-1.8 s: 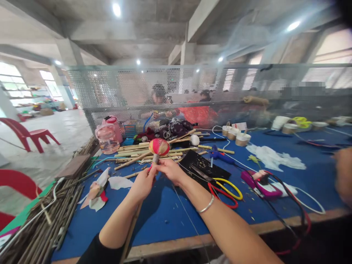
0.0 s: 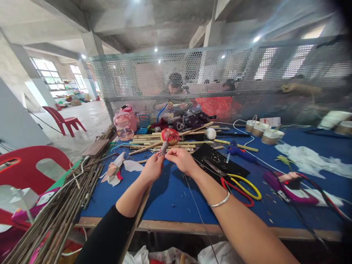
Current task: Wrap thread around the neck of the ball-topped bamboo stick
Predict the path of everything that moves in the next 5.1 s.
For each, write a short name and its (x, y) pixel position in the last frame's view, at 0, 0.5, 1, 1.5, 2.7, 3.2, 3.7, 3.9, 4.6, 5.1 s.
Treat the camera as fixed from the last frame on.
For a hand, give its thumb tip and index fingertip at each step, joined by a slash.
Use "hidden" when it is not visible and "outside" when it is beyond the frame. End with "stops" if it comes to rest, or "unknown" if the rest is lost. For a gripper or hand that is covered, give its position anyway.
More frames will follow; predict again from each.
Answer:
bamboo stick with red and gold ball top: (161, 155) (167, 159) (169, 153) (163, 149) (147, 168) (142, 177) (144, 178) (144, 178) (157, 169) (159, 164)
thin grey thread: (195, 204) (193, 203) (194, 202) (192, 196) (173, 209) (153, 208) (198, 169) (201, 154) (178, 217) (187, 207)
left hand: (166, 155)/(164, 160) (166, 166)/(166, 167) (171, 158)/(170, 159) (165, 150)/(161, 156) (150, 167)/(147, 177) (141, 175)/(146, 182) (142, 175)/(148, 184) (142, 176)/(148, 184) (160, 173)/(160, 179) (158, 159)/(158, 171)
right hand: (165, 156)/(167, 159) (170, 159)/(166, 157) (168, 151)/(170, 155) (170, 151)/(174, 154) outside (181, 149)/(182, 148) (174, 92)/(176, 96) (186, 55)/(186, 65) (164, 196)/(162, 173) (168, 165)/(169, 170)

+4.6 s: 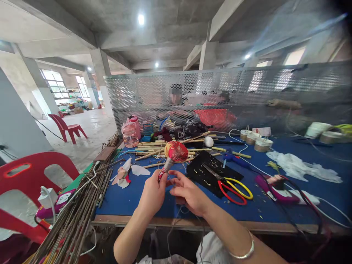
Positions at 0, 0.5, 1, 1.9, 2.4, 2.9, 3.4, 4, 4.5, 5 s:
bamboo stick with red and gold ball top: (164, 172) (166, 167) (172, 162) (172, 156) (173, 159) (170, 158) (172, 160) (175, 158) (173, 158) (173, 162)
thin grey thread: (183, 210) (190, 200) (188, 193) (188, 190) (188, 191) (186, 185) (187, 189) (189, 194) (188, 189) (187, 190)
left hand: (167, 174)/(167, 180) (165, 162)/(165, 173) (170, 154)/(175, 163) (175, 157)/(170, 163) (172, 154)/(175, 165) (172, 158)/(169, 165) (172, 157)/(173, 164) (179, 159)/(173, 160) (175, 155)/(172, 161) (174, 158)/(176, 164)
right hand: (171, 193)/(168, 175) (174, 166)/(174, 171) (176, 157)/(172, 158) (176, 157)/(179, 160) (174, 155)/(174, 160) (174, 156)/(177, 162) (176, 156)/(175, 157) (174, 156)/(174, 161) (177, 155)/(180, 160) (177, 158)/(174, 160)

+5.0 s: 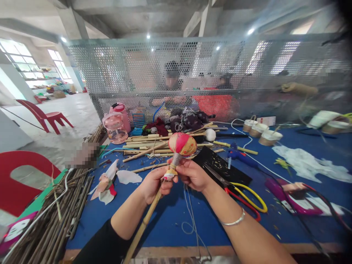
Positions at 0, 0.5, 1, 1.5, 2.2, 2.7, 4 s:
bamboo stick with red and gold ball top: (171, 172) (172, 167) (168, 164) (171, 175) (167, 168) (166, 165) (170, 169)
left hand: (172, 166)/(174, 172) (175, 174)/(171, 171) (174, 166)/(167, 168) (170, 165)/(174, 170) (171, 173)/(167, 172) (172, 167)/(165, 168) (172, 169)/(167, 166)
right hand: (175, 168)/(171, 166) (171, 165)/(172, 168) (176, 163)/(178, 168) (172, 167)/(172, 170) (167, 168)/(166, 170) (173, 165)/(175, 169) (168, 166)/(171, 171)

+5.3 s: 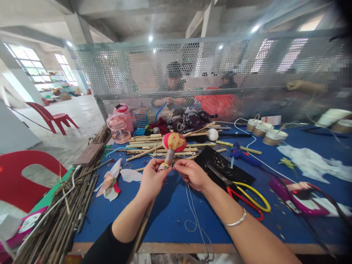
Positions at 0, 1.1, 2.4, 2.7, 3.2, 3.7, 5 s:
left hand: (172, 166)/(165, 163) (173, 169)/(170, 173) (175, 171)/(170, 169) (171, 166)/(166, 166) (170, 164)/(163, 164) (168, 163)/(173, 170) (173, 165)/(174, 167)
right hand: (174, 165)/(175, 170) (167, 165)/(169, 170) (170, 163)/(171, 168) (173, 163)/(175, 168) (171, 165)/(176, 169) (175, 163)/(175, 167) (177, 162)/(173, 162)

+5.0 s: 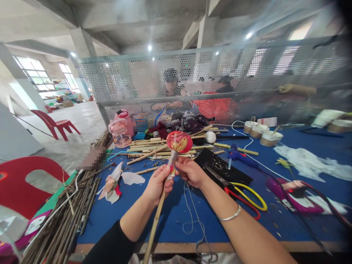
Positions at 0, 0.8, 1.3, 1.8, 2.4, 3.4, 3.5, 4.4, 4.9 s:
left hand: (171, 166)/(172, 169) (169, 164)/(165, 167) (170, 167)/(173, 174) (173, 172)/(168, 170) (170, 168)/(164, 166) (175, 170)/(169, 171) (172, 167)/(167, 170) (170, 165)/(164, 169) (171, 167)/(169, 172)
right hand: (175, 163)/(171, 164) (173, 165)/(177, 168) (174, 168)/(171, 166) (168, 167)/(169, 169) (173, 165)/(176, 168) (169, 166)/(169, 168) (170, 166)/(172, 169) (175, 164)/(177, 166) (175, 165)/(175, 164)

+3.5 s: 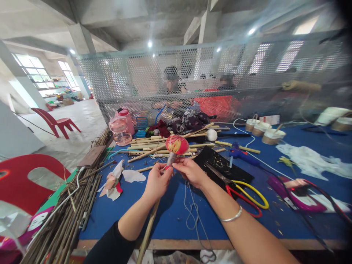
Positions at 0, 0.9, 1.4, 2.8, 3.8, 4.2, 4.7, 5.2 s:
bamboo stick with red and gold ball top: (168, 166) (165, 164) (171, 169) (172, 172) (170, 169) (172, 168) (168, 168) (169, 173)
thin grey thread: (192, 210) (192, 206) (193, 204) (195, 211) (193, 206) stops
left hand: (173, 165)/(168, 168) (171, 163)/(165, 167) (171, 165)/(170, 170) (170, 165)/(173, 169) (172, 168)/(171, 168) (178, 171)/(170, 170) (171, 168)/(166, 169) (168, 169)/(169, 178)
right hand: (171, 164)/(173, 167) (176, 161)/(177, 164) (176, 163)/(176, 162) (172, 169)/(172, 170) (174, 165)/(175, 165) (169, 165)/(174, 169) (179, 165)/(179, 166) (176, 170)/(175, 168)

